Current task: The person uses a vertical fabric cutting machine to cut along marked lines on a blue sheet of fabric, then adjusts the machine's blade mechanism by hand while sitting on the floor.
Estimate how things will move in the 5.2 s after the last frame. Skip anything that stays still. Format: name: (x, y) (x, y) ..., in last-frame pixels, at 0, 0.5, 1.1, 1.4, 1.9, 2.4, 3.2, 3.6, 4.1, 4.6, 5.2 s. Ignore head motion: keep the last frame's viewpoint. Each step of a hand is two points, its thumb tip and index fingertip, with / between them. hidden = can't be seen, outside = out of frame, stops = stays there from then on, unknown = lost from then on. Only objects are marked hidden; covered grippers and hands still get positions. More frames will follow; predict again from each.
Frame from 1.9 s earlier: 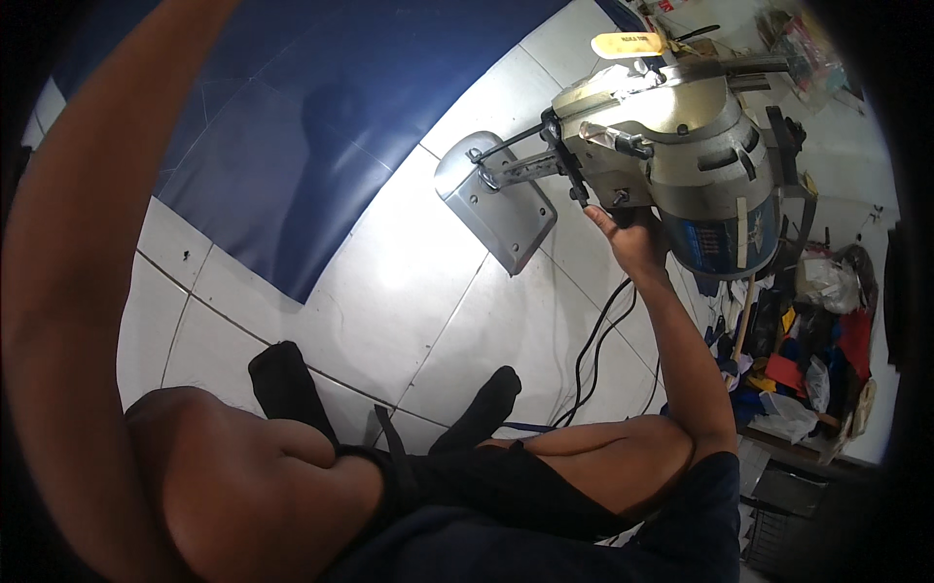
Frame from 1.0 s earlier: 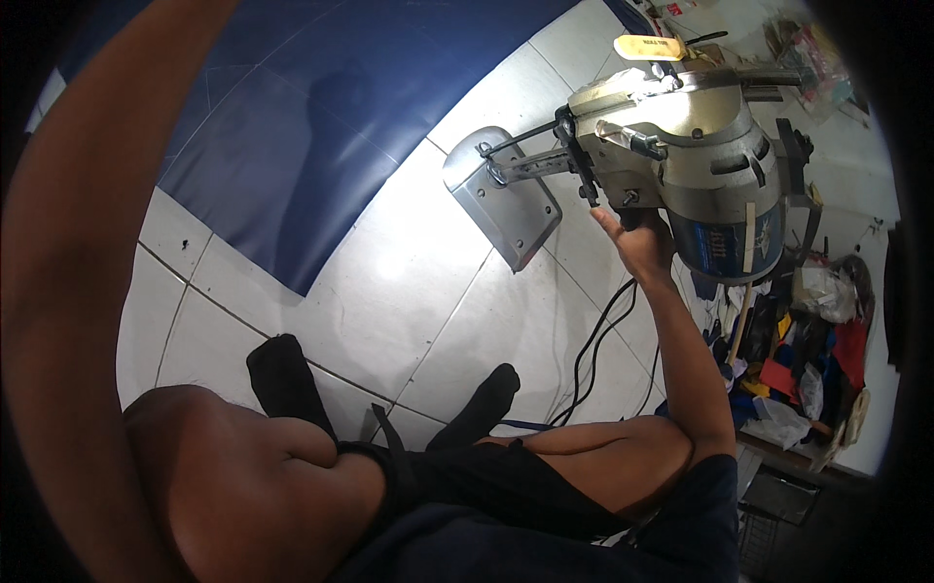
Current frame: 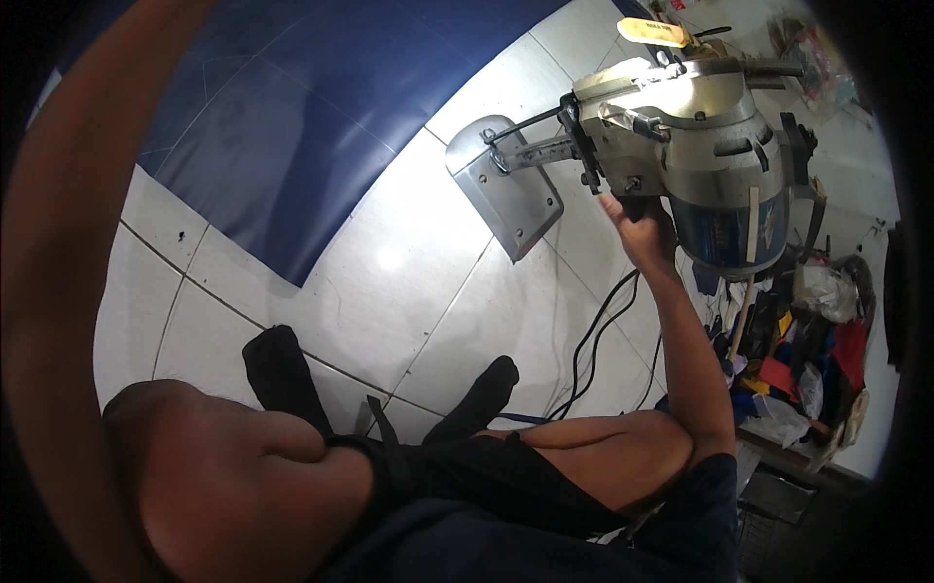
small grey sharpening belt: hidden hidden hidden hidden hidden hidden (577, 226) (578, 224) (579, 223) (589, 209) (592, 209)
left hand: outside (379, 209)/(378, 210) (591, 199)/(599, 205) (600, 206)/(606, 214) (602, 205)/(607, 214) (599, 206)/(608, 215) (572, 187)/(589, 197) (561, 184)/(588, 194) (565, 185)/(589, 194) (582, 188)/(592, 191) (587, 186)/(596, 186)
right hand: (602, 200)/(631, 191) (595, 200)/(628, 174) (614, 220)/(633, 194) (620, 226)/(639, 209) (623, 226)/(638, 216) (620, 224)/(635, 216) (616, 221)/(634, 212) (614, 218)/(634, 209) (604, 209)/(631, 207) stops

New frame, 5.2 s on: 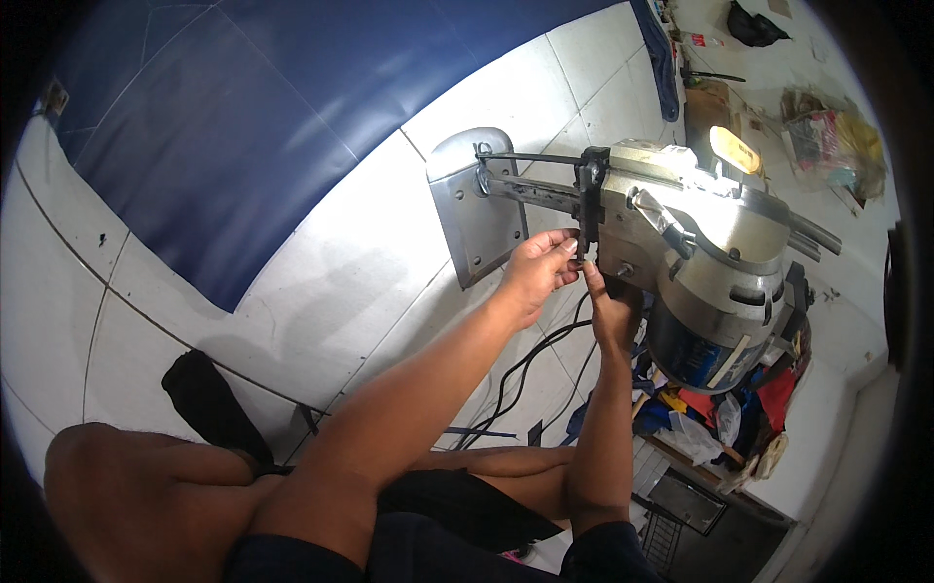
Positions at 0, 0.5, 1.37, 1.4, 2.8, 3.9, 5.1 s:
small grey sharpening belt: (571, 264) (568, 268) (572, 257) (572, 256) hidden (534, 210) (567, 187)
left hand: (572, 240)/(580, 239) (572, 242)/(581, 239) (578, 241)/(581, 242) (578, 242)/(582, 244) (515, 195)/(508, 206) (545, 170)/(546, 182) (568, 156)/(565, 162)
right hand: (586, 266)/(607, 259) (584, 267)/(607, 259) (600, 269)/(611, 271) (601, 269)/(610, 272) (550, 260)/(531, 258) (587, 285)/(625, 283) (587, 268)/(613, 271)

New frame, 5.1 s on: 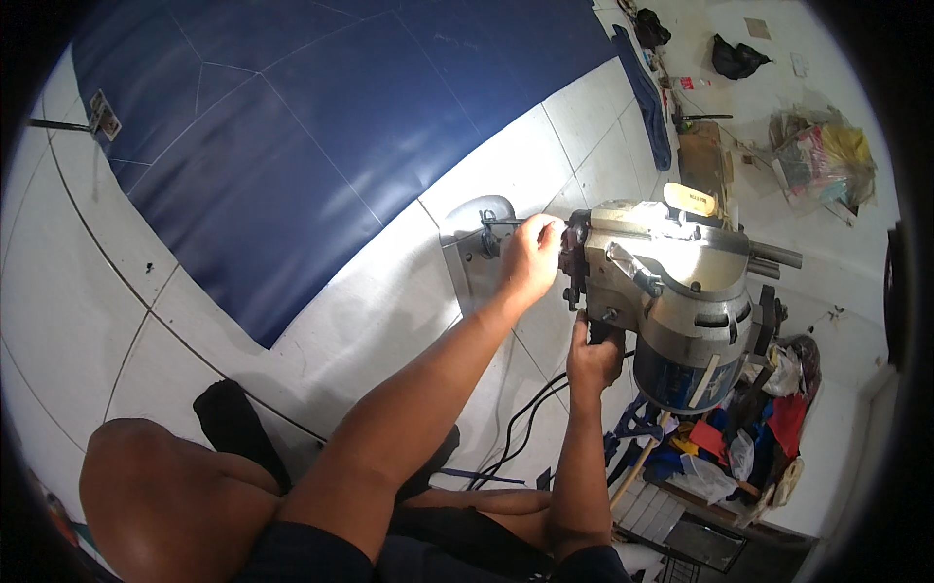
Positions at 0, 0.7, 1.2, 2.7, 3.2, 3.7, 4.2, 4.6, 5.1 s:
small grey sharpening belt: (560, 248) (553, 258) (547, 256) hidden (557, 236) (557, 236) (556, 236) (556, 236) (559, 227)
right hand: (582, 317)/(606, 319) (570, 330)/(607, 329) (538, 312)/(560, 293) (544, 241)/(532, 238) (559, 247)/(551, 243) (555, 248)/(544, 247) (551, 232)/(532, 234) (559, 251)/(544, 259) (560, 249)/(548, 244)

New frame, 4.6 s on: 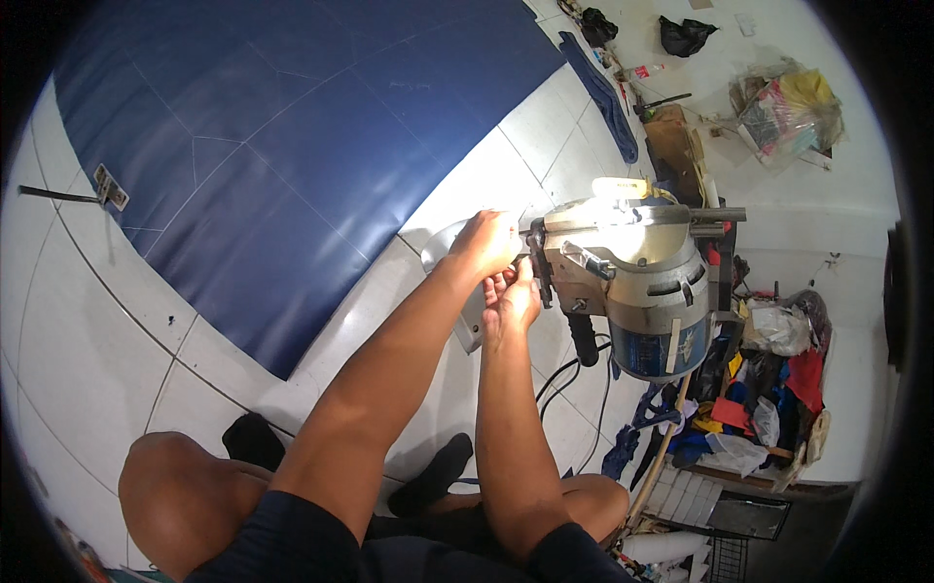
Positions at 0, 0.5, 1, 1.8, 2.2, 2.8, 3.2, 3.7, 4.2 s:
small grey sharpening belt: (522, 245) (523, 236) (515, 262) hidden hidden hidden (522, 258) (514, 249) (514, 240)
left hand: (514, 232)/(508, 233) (523, 238)/(523, 230) (521, 261)/(523, 263) (462, 248)/(468, 242) (459, 243)/(466, 235) (463, 241)/(467, 236) (522, 240)/(510, 243) (510, 254)/(497, 250) (503, 242)/(494, 237)
right hand: (528, 257)/(517, 267) (529, 255)/(518, 253) (531, 261)/(515, 263) (532, 258)/(520, 266) (533, 259)/(520, 269) (522, 251)/(511, 255) (507, 271)/(494, 271) (487, 258)/(468, 255) (555, 325)/(572, 333)

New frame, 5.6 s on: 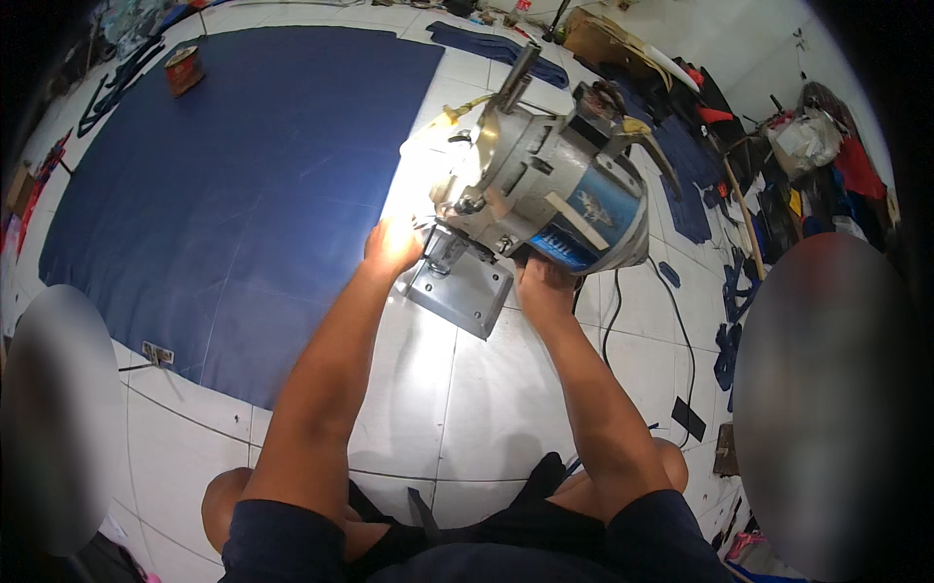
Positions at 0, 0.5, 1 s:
vertical fabric cutting machine: (522, 197) (532, 204) (503, 208)
left hand: (419, 227)/(413, 219) (345, 225)/(343, 227) (346, 299)/(343, 306)
right hand: (521, 258)/(538, 240) (526, 266)/(546, 248) (489, 259)/(492, 260)

